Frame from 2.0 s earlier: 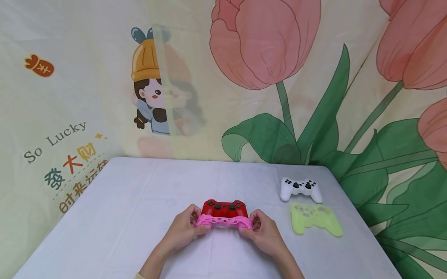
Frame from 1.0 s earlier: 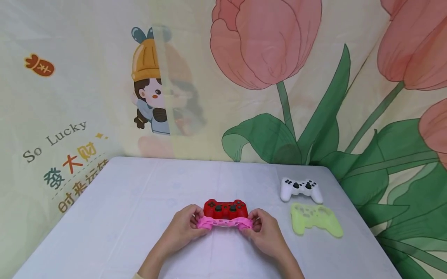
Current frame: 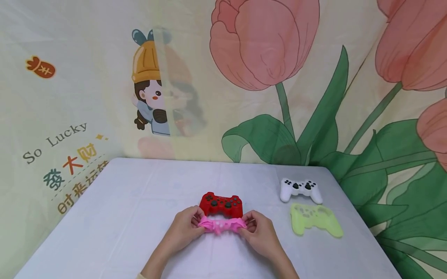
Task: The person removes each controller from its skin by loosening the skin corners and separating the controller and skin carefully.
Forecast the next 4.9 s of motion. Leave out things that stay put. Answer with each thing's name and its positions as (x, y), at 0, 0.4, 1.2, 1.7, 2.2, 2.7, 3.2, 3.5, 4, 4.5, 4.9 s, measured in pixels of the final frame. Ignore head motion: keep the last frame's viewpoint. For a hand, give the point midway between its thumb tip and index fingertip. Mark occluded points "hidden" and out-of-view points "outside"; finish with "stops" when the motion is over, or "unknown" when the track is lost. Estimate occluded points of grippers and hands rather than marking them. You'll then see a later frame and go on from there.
pink silicone controller skin: (222, 226) (223, 229) (223, 230) (222, 230) (222, 230) (227, 231) (223, 221) (222, 218) (222, 217) stops
left hand: (203, 226) (202, 229) (204, 230) (207, 230) (209, 230) (212, 232) (202, 217) (201, 213) (198, 216) (200, 213) (202, 211)
right hand: (238, 227) (237, 229) (235, 232) (234, 231) (236, 227) (241, 226) (243, 219) (245, 221) (242, 220) (243, 214) (243, 213)

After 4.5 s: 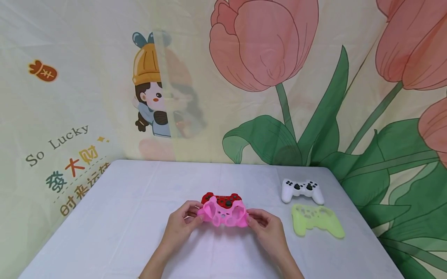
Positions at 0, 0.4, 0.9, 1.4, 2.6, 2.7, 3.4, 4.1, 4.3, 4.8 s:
pink silicone controller skin: (223, 215) (223, 215) (223, 217) (223, 216) (224, 223) (224, 225) (223, 233) (218, 228) (214, 226) (189, 223)
left hand: (202, 214) (203, 212) (202, 212) (203, 211) (208, 221) (209, 222) (207, 222) (199, 216) (194, 214) (170, 209)
right hand: (244, 215) (244, 214) (244, 214) (244, 213) (239, 220) (238, 220) (239, 225) (239, 225) (235, 224) (211, 221)

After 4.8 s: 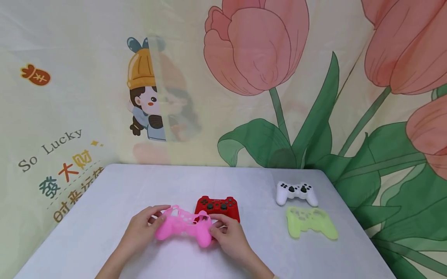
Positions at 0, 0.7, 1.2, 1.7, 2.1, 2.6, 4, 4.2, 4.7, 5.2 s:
pink silicone controller skin: (184, 226) (163, 227) (157, 229) (157, 230) (153, 229) stops
left hand: (165, 213) (144, 213) (140, 215) (138, 218) (140, 215) (158, 206) (201, 208) (201, 208) (202, 209) (200, 206)
right hand: (206, 225) (184, 222) (179, 223) (179, 225) (184, 227) (205, 220) (231, 211) (228, 211) stops

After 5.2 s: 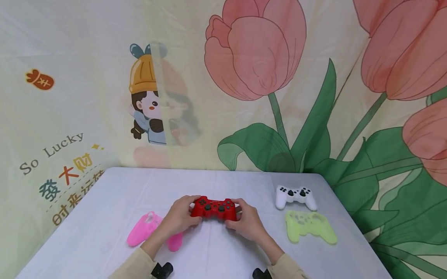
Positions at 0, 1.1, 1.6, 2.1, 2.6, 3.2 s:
red game controller: (214, 208) (192, 199) (180, 197) (173, 197) stops
left hand: (200, 209) (178, 198) (166, 198) (160, 198) (156, 199) (156, 201)
right hand: (225, 212) (204, 202) (192, 201) (185, 200) stops

